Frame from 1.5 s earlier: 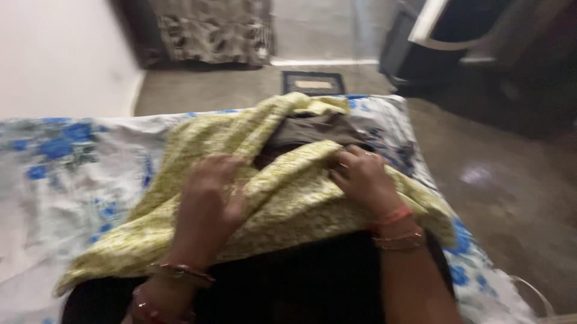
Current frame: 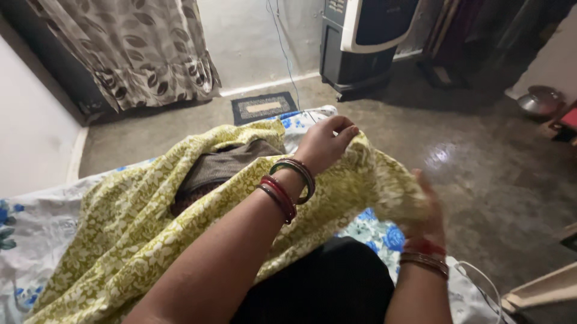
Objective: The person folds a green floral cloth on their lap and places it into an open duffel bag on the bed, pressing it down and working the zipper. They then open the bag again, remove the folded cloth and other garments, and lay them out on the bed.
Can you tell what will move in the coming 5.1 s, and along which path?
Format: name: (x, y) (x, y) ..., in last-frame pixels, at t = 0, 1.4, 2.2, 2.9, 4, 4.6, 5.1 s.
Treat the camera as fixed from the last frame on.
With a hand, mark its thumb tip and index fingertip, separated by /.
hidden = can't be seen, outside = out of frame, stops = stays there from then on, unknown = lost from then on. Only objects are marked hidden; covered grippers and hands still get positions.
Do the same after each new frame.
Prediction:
green floral cloth trousers: (225, 212) (252, 202) (211, 245) (166, 274) (136, 313) (172, 277) (163, 280)
left hand: (356, 130)/(352, 131) (357, 125)/(354, 114) outside outside outside (320, 311)/(307, 276) (303, 291)/(293, 292)
right hand: (425, 176)/(403, 174) (444, 145)/(434, 143) (347, 142)/(342, 134) outside outside (411, 194)/(415, 205) (388, 214)/(394, 208)

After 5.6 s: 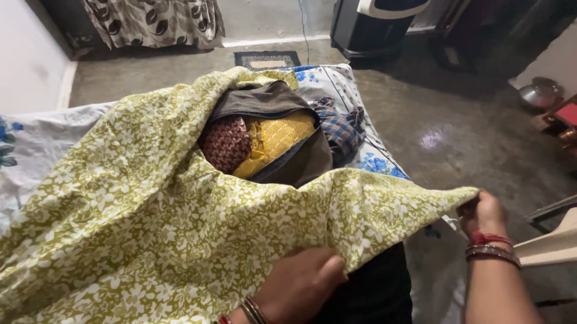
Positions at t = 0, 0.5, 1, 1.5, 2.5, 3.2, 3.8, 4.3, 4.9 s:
green floral cloth trousers: (194, 216) (207, 214) (217, 219) (216, 218) (212, 212) (214, 221) (194, 212) (173, 191) (179, 158)
left hand: (346, 277)/(336, 270) (366, 308)/(351, 283) (352, 302)/(348, 293) (366, 301)/(361, 282) (417, 255)/(417, 218) (423, 259)/(422, 214) (375, 250)/(376, 206) (202, 160)/(179, 130) (178, 166)/(181, 142)
right hand: (473, 183)/(460, 182) (494, 181)/(481, 186) (484, 177)/(486, 186) (487, 208)/(475, 209) (443, 165)/(445, 167) (429, 157)/(438, 154) (403, 147)/(401, 140) (265, 83)/(264, 79) (308, 74)/(313, 74)

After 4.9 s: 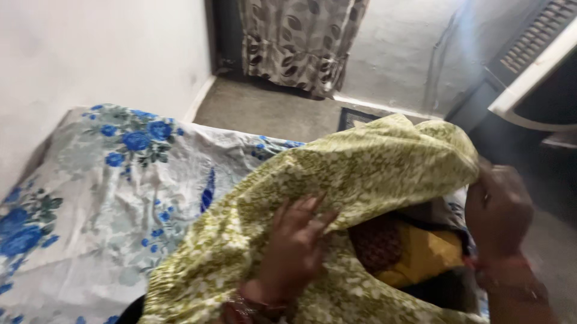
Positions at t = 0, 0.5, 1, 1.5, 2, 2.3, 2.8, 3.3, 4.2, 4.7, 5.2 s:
green floral cloth trousers: (311, 216) (325, 239) (353, 227) (348, 243) (352, 246) (353, 247) (369, 249) (342, 248) (355, 248) (362, 248) (344, 237)
left hand: (329, 236)/(337, 212) (412, 247)/(410, 226) (392, 253)/(395, 242) (392, 255)/(393, 250) (482, 280)/(479, 250) (483, 255)/(485, 243) (452, 219)/(452, 228) (467, 234)/(468, 239) (507, 299)/(517, 283) (468, 261)/(453, 223) (421, 272)/(408, 225)
right hand: (470, 180)/(471, 180) (487, 197)/(471, 200) outside/(570, 188) (542, 232)/(508, 225) (492, 231)/(464, 235) (545, 230)/(510, 217) (539, 221)/(510, 205) (551, 250)/(526, 246) (557, 252)/(563, 245) (483, 209)/(492, 194) (448, 218)/(454, 196)

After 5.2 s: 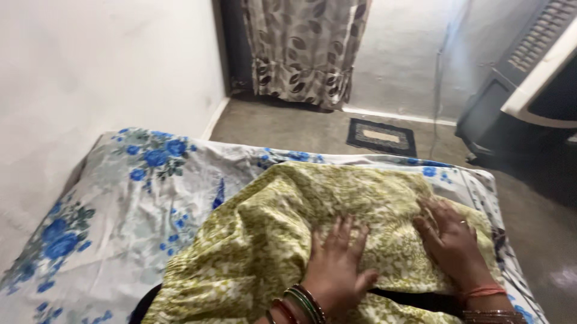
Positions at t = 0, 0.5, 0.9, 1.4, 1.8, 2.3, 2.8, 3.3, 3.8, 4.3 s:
green floral cloth trousers: (316, 238) (317, 288) (311, 294) (320, 323) (329, 310) outside (320, 271) (346, 230) (345, 222) (342, 229)
left hand: (381, 268)/(370, 225) (259, 307)/(251, 265) outside outside outside outside (198, 306)/(212, 292) (221, 145)/(222, 145) (299, 191)/(302, 178) (352, 207)/(349, 181)
right hand: (421, 221)/(429, 201) (463, 282)/(461, 267) outside outside outside outside outside (555, 216)/(550, 215) (545, 254)/(544, 252) (514, 279)/(503, 274)

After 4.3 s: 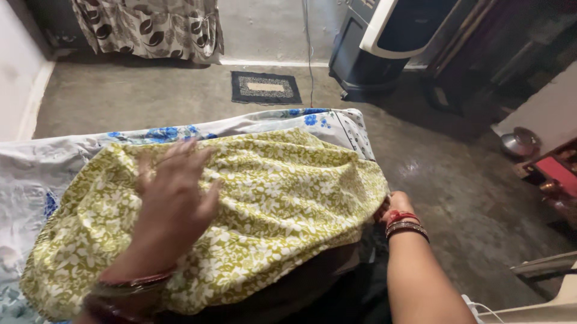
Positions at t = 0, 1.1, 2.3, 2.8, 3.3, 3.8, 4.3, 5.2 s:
green floral cloth trousers: (221, 212) (215, 209) (214, 216) (194, 222) (159, 241) (190, 223) (205, 213) (108, 276)
left hand: (221, 186)/(211, 153) (312, 138)/(306, 140) (314, 134)/(310, 126) (241, 249)/(226, 207) (186, 234)/(163, 194) (46, 206)/(40, 210) (92, 212)/(134, 214) outside
right hand: (389, 195)/(381, 193) (379, 184)/(378, 173) (389, 193)/(387, 187) (375, 185)/(369, 177) (247, 140)/(251, 131) (167, 164)/(166, 142) (82, 230)/(80, 185) outside

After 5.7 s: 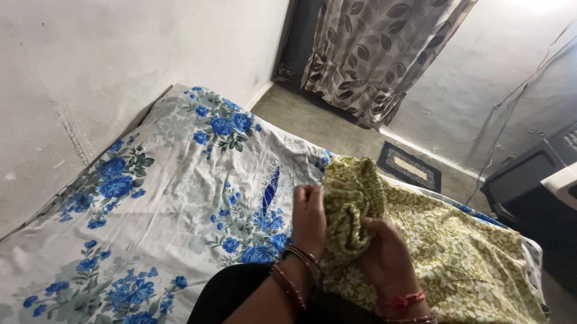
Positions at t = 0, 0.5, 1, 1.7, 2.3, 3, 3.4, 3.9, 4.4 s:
green floral cloth trousers: (415, 252) (409, 249) (397, 238) (398, 242) (407, 246) (383, 236) (385, 253) (423, 260) (433, 260)
left hand: (324, 187)/(327, 191) (323, 195)/(329, 186) (295, 170)/(305, 152) (271, 160)/(291, 166) (301, 184)/(305, 172) (223, 137)/(258, 123) (262, 166)/(292, 167) (345, 163)/(379, 174) (543, 304)/(460, 242)
right hand: (369, 217)/(357, 206) (383, 184)/(377, 184) (301, 181)/(303, 175) (322, 221)/(336, 187) (295, 235)/(305, 193) (308, 178)/(329, 153) (317, 153)/(305, 154) (386, 200)/(382, 167) (489, 278)/(485, 243)

